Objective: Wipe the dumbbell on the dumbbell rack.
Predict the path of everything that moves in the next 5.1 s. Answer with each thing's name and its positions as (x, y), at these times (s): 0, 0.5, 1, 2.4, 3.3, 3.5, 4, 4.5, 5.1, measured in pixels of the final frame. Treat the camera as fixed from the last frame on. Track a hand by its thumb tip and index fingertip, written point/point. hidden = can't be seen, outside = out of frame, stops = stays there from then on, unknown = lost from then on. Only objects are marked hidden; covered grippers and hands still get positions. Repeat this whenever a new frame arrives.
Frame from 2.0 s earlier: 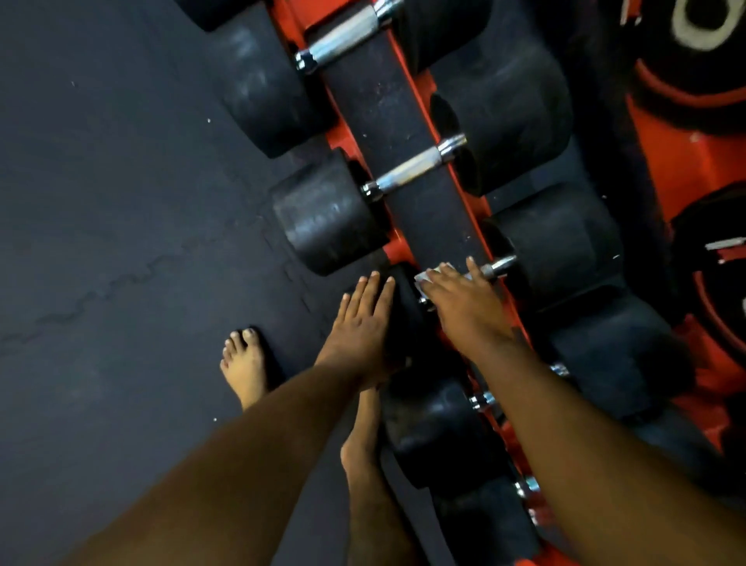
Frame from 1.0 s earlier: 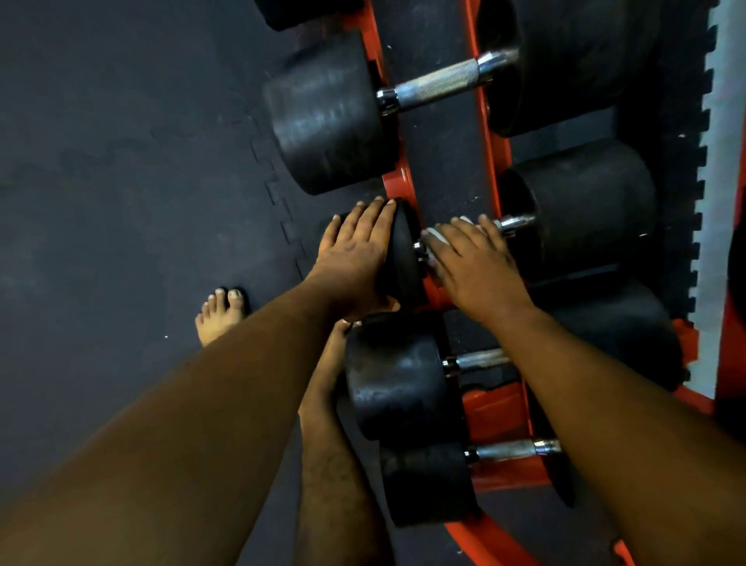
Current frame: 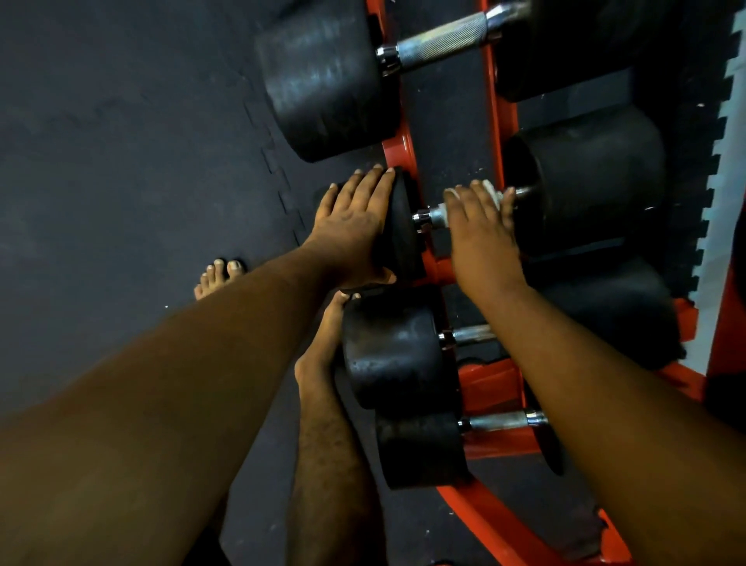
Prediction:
white tissue: (487, 196) (454, 261) (477, 213) (494, 237) (436, 216) (432, 238) (442, 289) (468, 417) hidden
left hand: (394, 281)/(384, 166) (393, 280)/(383, 166) (392, 281)/(384, 166) (396, 280)/(385, 166) (393, 280)/(386, 164) (395, 279)/(386, 166) (390, 277)/(386, 164) (456, 458)/(423, 346) unknown
right hand: (465, 228)/(452, 189) (457, 269)/(456, 242) (475, 196)/(475, 190) (494, 244)/(495, 233) (423, 206)/(419, 210) (428, 234)/(418, 238) (433, 247)/(420, 204) (473, 420)/(488, 393) unknown

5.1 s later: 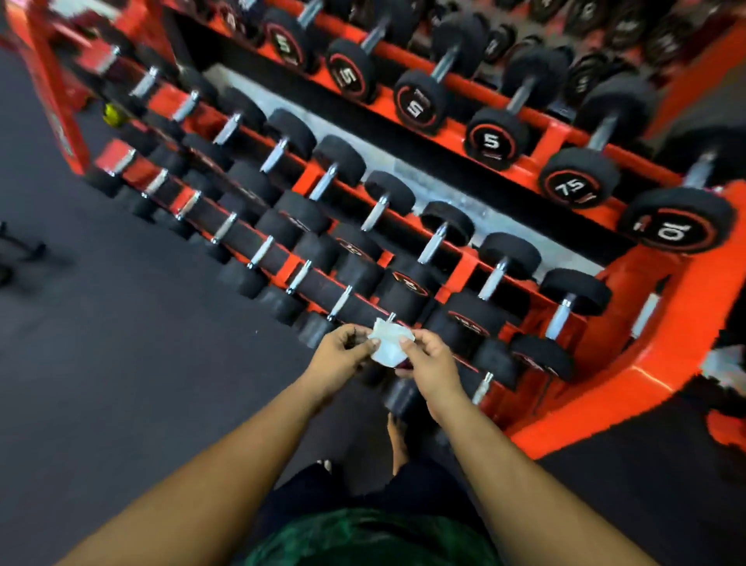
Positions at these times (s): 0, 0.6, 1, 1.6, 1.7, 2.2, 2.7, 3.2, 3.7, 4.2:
white tissue: (390, 342) (430, 374) (499, 398) (488, 390) (477, 390) (459, 359) (514, 404) (523, 422) (455, 393) (437, 397)
left hand: (374, 344)/(373, 343) (424, 390)/(419, 368) (476, 392)/(485, 382) (473, 364)/(473, 353) (471, 364)/(469, 346) (443, 346)/(435, 348) (520, 402)/(491, 383) (501, 420)/(509, 393) (446, 383)/(450, 380) (430, 397)/(430, 388)
right hand: (404, 340)/(400, 338) (437, 386)/(442, 384) (545, 419)/(540, 420) (521, 394)/(530, 377) (494, 380)/(503, 356) (470, 376)/(457, 371) (526, 402)/(546, 378) (542, 420)/(552, 402) (454, 396)/(461, 372) (440, 398)/(437, 389)

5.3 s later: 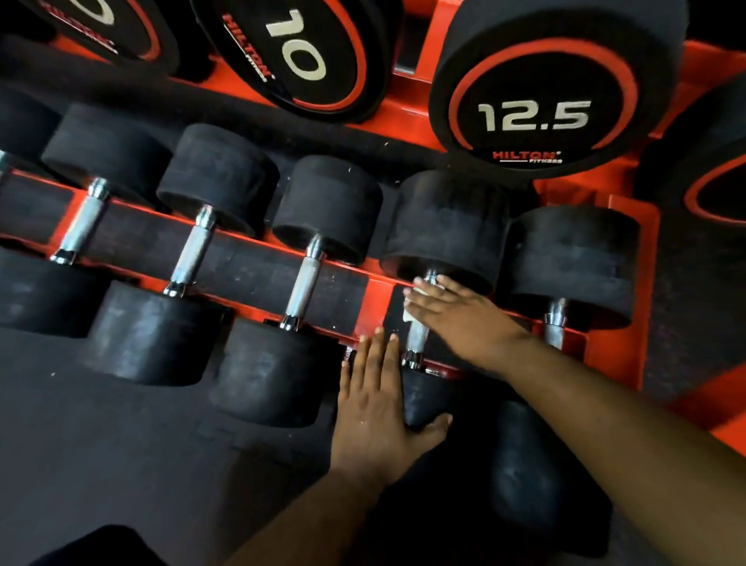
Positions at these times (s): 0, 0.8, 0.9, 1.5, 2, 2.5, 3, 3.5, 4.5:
white tissue: (409, 308) (420, 313) (427, 335) (412, 308) (453, 315) (415, 300) (423, 303) (431, 310) (437, 288)
right hand: (440, 321)/(407, 307) (449, 344)/(416, 319) (452, 365)/(416, 350) (429, 329)/(400, 320) (465, 310)/(461, 290) (418, 284)/(409, 294) (421, 277)/(418, 290) (415, 287)/(418, 294) (445, 292)/(429, 274)

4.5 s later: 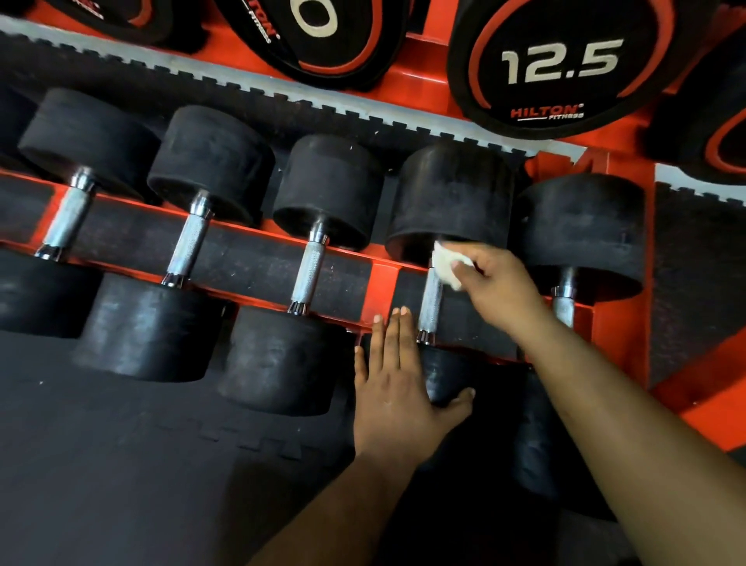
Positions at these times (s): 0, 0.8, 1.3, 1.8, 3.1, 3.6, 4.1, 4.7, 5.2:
white tissue: (449, 264) (428, 282) (450, 292) (457, 292) (440, 280) (518, 297) (595, 314) (582, 338) (571, 360)
left hand: (474, 389)/(401, 309) (472, 389)/(402, 311) (474, 387)/(404, 311) (474, 389)/(405, 313) (473, 388)/(409, 312) (479, 383)/(413, 304) (612, 440)/(542, 347) (626, 456)/(549, 346) (623, 455)/(549, 349)
right hand: (457, 267)/(440, 250) (453, 311)/(414, 295) (468, 310)/(439, 281) (467, 292)/(459, 273) (448, 280)/(434, 261) (471, 342)/(445, 345) (616, 323)/(602, 290) (576, 353)/(578, 351) (555, 353)/(556, 356)

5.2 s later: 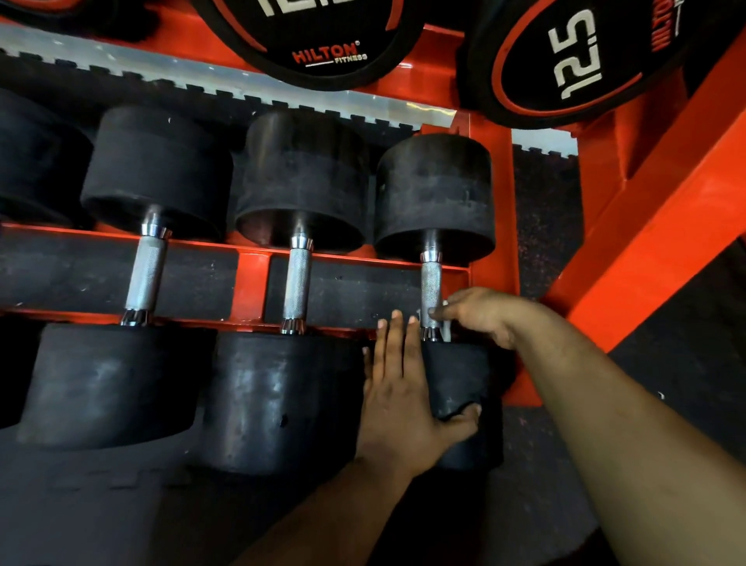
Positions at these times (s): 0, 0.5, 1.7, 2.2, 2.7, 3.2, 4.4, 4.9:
white tissue: (445, 323) (448, 323) (451, 271) (448, 278) (428, 269) (417, 290) (434, 280) (421, 267)
right hand: (429, 318)/(433, 322) (440, 332)/(430, 315) (446, 268)/(442, 266) (450, 278)/(438, 269) (435, 275)/(420, 257) (426, 314)/(411, 308) (410, 261)/(413, 267) (432, 273)/(413, 255)

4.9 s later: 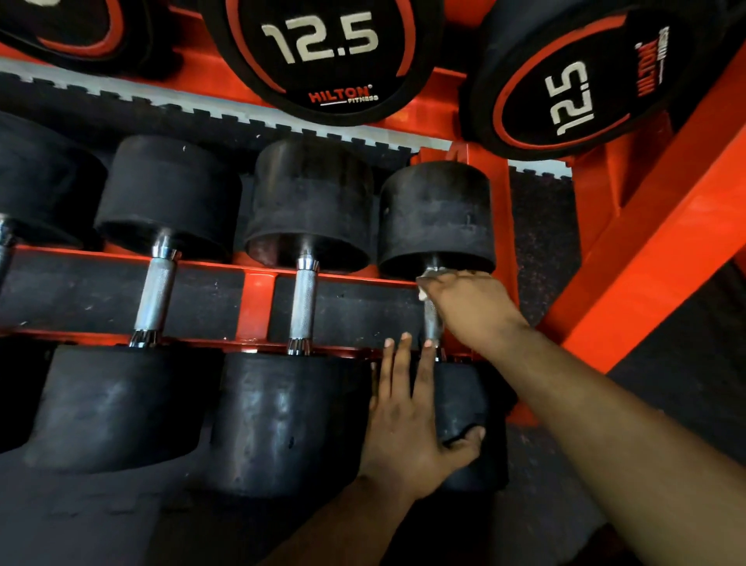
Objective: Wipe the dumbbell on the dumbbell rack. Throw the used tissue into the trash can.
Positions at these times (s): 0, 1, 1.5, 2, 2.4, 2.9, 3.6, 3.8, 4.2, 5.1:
white tissue: (424, 287) (450, 307) (518, 300) hidden hidden hidden hidden hidden hidden hidden
left hand: (479, 428)/(425, 338) (480, 431)/(416, 338) (561, 349)/(456, 312) unknown
right hand: (435, 293)/(416, 276) (453, 302)/(435, 298) (528, 300)/(511, 271) unknown

